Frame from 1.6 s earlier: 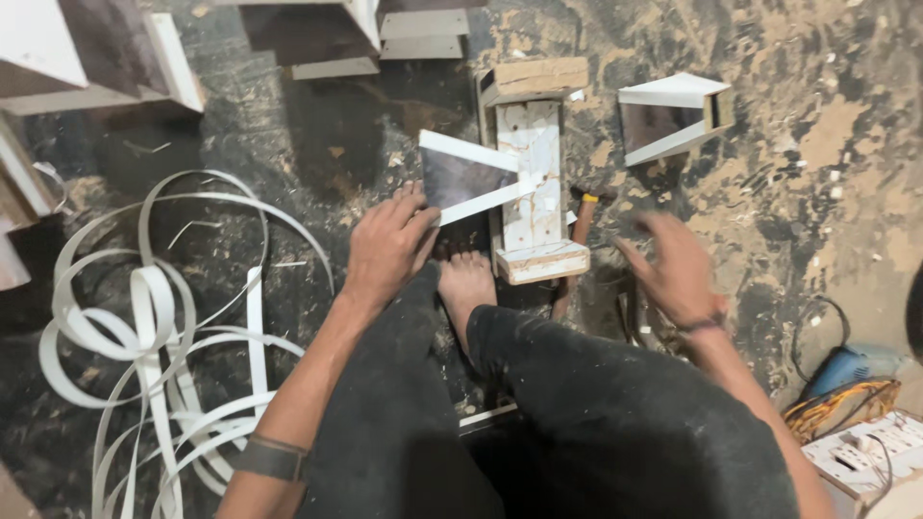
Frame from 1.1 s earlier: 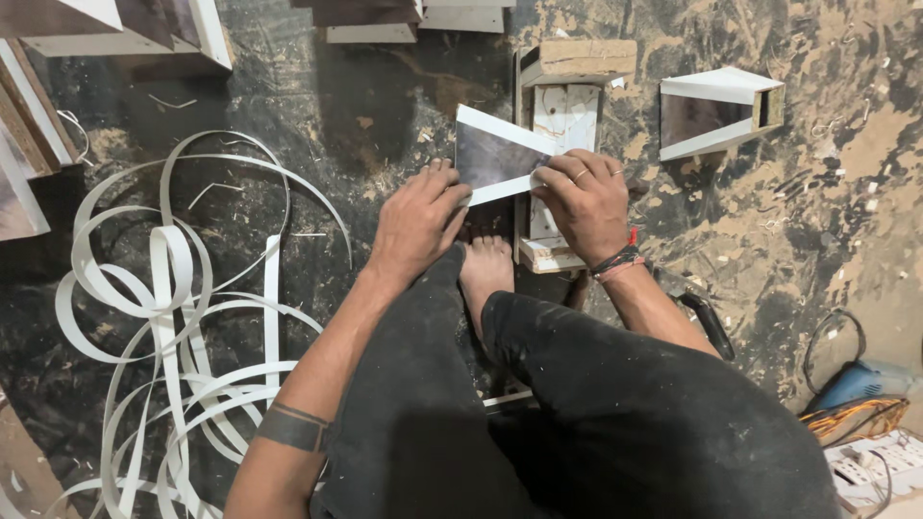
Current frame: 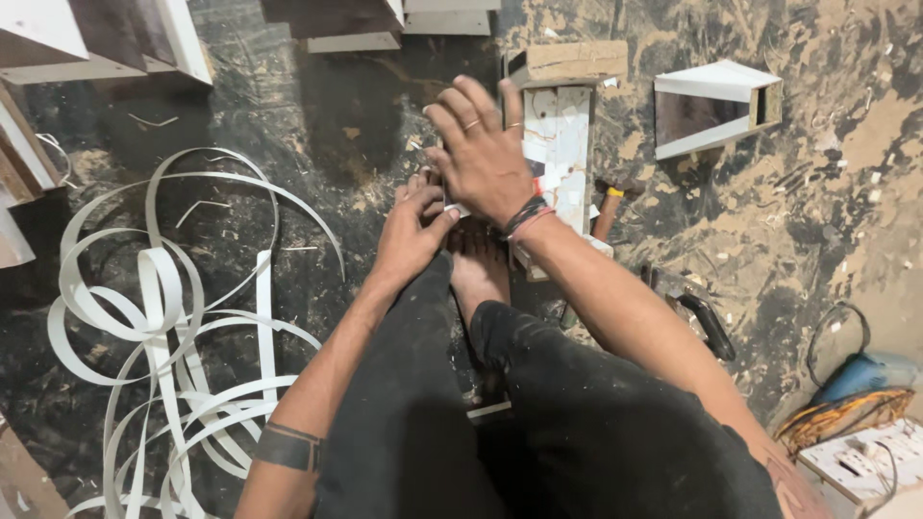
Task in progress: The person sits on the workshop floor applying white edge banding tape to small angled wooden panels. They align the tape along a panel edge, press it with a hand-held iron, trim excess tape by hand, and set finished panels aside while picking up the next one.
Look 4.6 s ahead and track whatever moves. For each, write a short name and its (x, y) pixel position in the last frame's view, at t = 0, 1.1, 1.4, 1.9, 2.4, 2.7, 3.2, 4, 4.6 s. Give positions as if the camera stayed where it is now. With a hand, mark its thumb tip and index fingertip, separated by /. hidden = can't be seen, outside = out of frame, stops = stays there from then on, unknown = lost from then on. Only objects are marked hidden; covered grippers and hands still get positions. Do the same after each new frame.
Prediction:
tapered wooden panel box: (531, 164) (477, 166) (489, 161) (487, 160) (491, 160) (514, 159) (487, 160) (494, 179) (496, 174)
left hand: (453, 217)/(444, 196) (451, 213)/(445, 194) (451, 210)/(447, 194) (451, 206)/(449, 192) (455, 212)/(451, 190) (447, 216)/(448, 206) (451, 212)/(444, 183) (456, 166)/(464, 163) (331, 205)/(336, 182)
right hand: (427, 147)/(434, 107) (515, 100)/(524, 102) (569, 131)/(561, 150) (535, 180)/(552, 180) (563, 153)/(563, 155) (397, 191)/(390, 128) (548, 148)/(567, 106) (553, 176)/(552, 170) (549, 173)/(548, 166)

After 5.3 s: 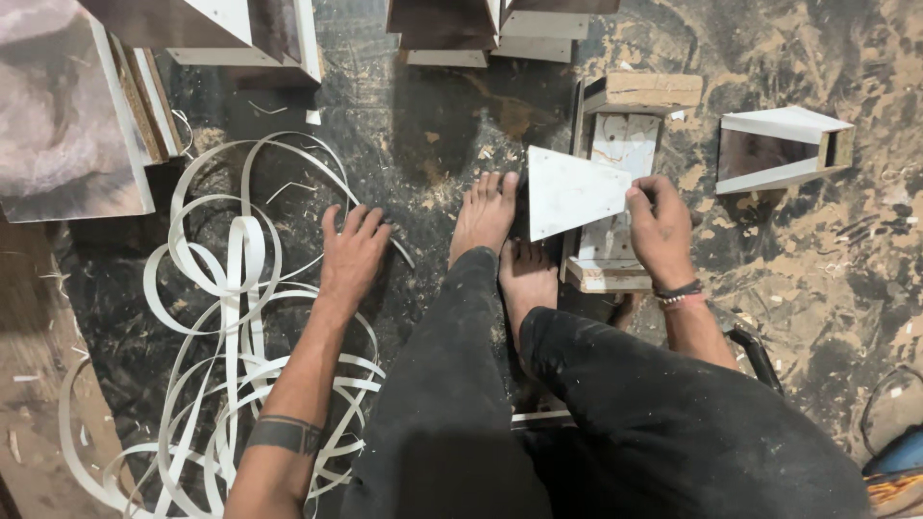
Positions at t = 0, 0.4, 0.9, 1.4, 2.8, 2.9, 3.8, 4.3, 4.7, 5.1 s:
tapered wooden panel box: (573, 192) (554, 190) (552, 188) (552, 195) (559, 198) (557, 197) (546, 200) (530, 202) stops
long white edge banding tape: (242, 296) (242, 287) (255, 278) (287, 248) (281, 261) (271, 265) (265, 269) (256, 283) (256, 293) (254, 290)
metal iron with black handle: (753, 358) (753, 358) (753, 358) (753, 358) (737, 358) (739, 347) (626, 195) (581, 181) (568, 179) (570, 179)
left hand: (377, 242)/(384, 226) (401, 231)/(396, 216) (515, 236)/(528, 204) (520, 171)/(529, 144) (533, 164)/(549, 157) (535, 163)/(549, 158) (542, 166)/(555, 157) (507, 153)/(502, 141) stops
right hand: (633, 192)/(633, 186) (616, 192)/(625, 180) (577, 219)/(576, 213) (620, 186)/(621, 191) (745, 345)/(753, 339) (751, 329)/(756, 326) (621, 196)/(660, 188) (571, 180)/(611, 170) stops

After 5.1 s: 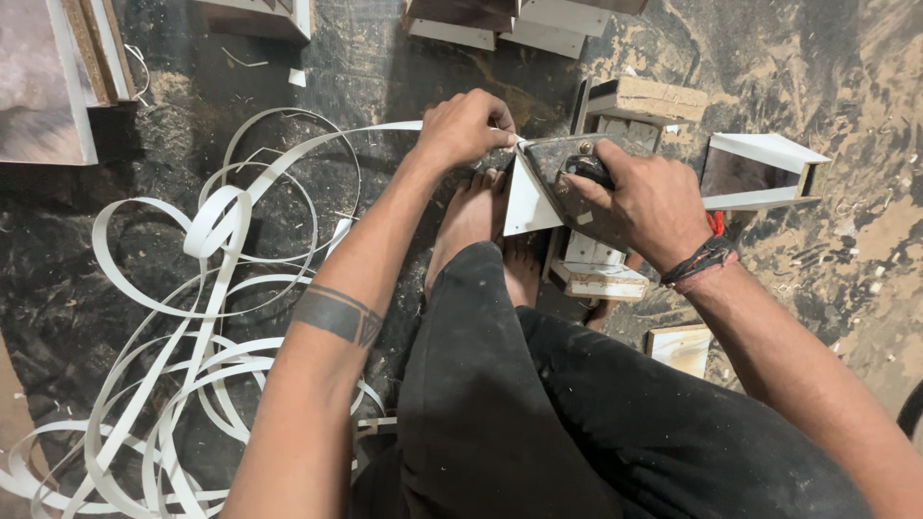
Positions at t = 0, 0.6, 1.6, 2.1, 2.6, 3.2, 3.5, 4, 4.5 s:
tapered wooden panel box: (526, 198) (526, 198) (526, 198) (526, 202) (530, 195) (555, 195) (554, 195) (559, 195) (550, 192)
long white edge banding tape: (219, 267) (218, 265) (225, 289) (232, 274) stops
metal iron with black handle: (586, 183) (585, 185) (585, 185) (571, 181) (600, 194) (701, 300) (689, 351) (715, 368) (715, 368)
left hand: (511, 143)/(507, 131) (512, 138)/(509, 135) (470, 161)/(474, 134) (510, 191)/(515, 172) (515, 192)/(510, 151) (517, 160)/(539, 145) (512, 153)/(531, 145) (521, 159)/(535, 149) (524, 158)/(535, 148)
right hand: (571, 179)/(611, 171) (570, 180)/(610, 172) (567, 181)/(606, 177) (550, 178)/(590, 171) (581, 190)/(619, 185) (710, 287)/(715, 297) (697, 338)/(705, 340) (605, 218)/(619, 196) (580, 194)/(591, 177)

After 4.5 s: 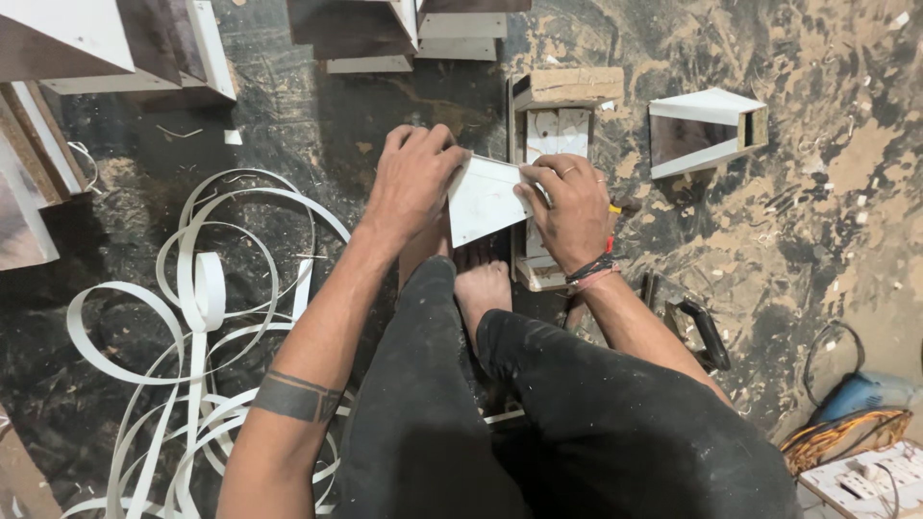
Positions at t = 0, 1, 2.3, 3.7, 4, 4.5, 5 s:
left hand: (456, 168)/(465, 156) (462, 144)/(464, 146) (456, 158)/(450, 148) (459, 154)/(460, 150) (459, 155)/(462, 149) (453, 156)/(458, 151) (447, 150)/(458, 147)
right hand: (520, 191)/(527, 172) (508, 115)/(514, 153) (457, 123)/(480, 140) (568, 171)/(569, 176) (596, 164)/(601, 167) (480, 128)/(496, 137) (552, 123)/(549, 130)

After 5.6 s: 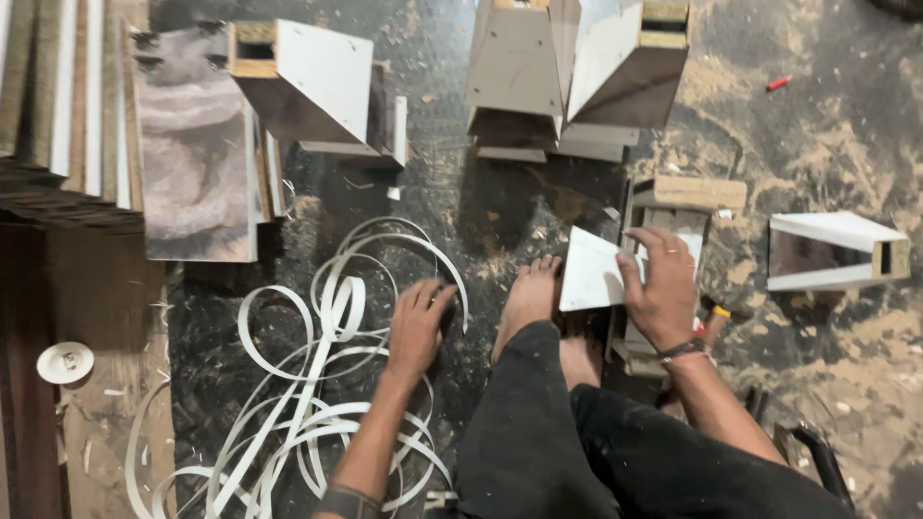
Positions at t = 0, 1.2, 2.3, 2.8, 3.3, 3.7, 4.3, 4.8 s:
tapered wooden panel box: (596, 271) (609, 275) (611, 270) stops
long white edge banding tape: (329, 353) (367, 343) (375, 341) (373, 341) (371, 342) (366, 345) (357, 347) (355, 339)
metal iron with black handle: (808, 454) (808, 454) (808, 454) (808, 454) (808, 454) (808, 470) (791, 390) (704, 331)
left hand: (434, 320)/(451, 287) (572, 322)/(580, 299) (595, 320)/(608, 301) (593, 318)/(599, 306) (600, 313)/(599, 306) stops
right hand: (620, 257)/(635, 235) (651, 304)/(659, 294) (644, 311)/(653, 295) (645, 310)/(654, 297) (713, 348)/(734, 325) (812, 455)/(841, 454) (789, 400)/(816, 398) (693, 340)/(729, 329)

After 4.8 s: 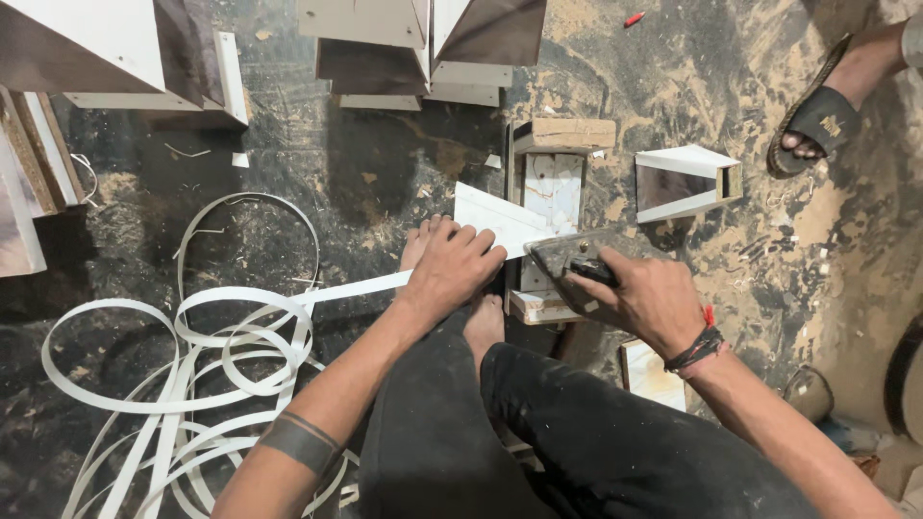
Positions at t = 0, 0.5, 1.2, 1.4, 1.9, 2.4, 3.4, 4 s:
long white edge banding tape: (202, 346) (195, 351) (187, 356) (185, 358) (183, 364) (177, 363) (182, 362) (184, 337)
metal iron with black handle: (586, 271) (547, 268) (481, 285) (479, 284) (480, 291) (482, 292) (481, 289) (513, 287)
left hand: (491, 265)/(490, 259) (456, 271)/(451, 264) (443, 268)/(437, 265) (445, 266)/(439, 266) (447, 265)/(441, 264) (447, 264)/(439, 263) (420, 273)/(419, 257) (454, 268)/(448, 263)
right hand: (577, 280)/(607, 264) (533, 283)/(571, 273) (481, 279)/(511, 258) (481, 277)/(511, 258) (481, 273)/(516, 268) (478, 269)/(517, 271) (476, 270)/(513, 271) (514, 279)/(544, 254)

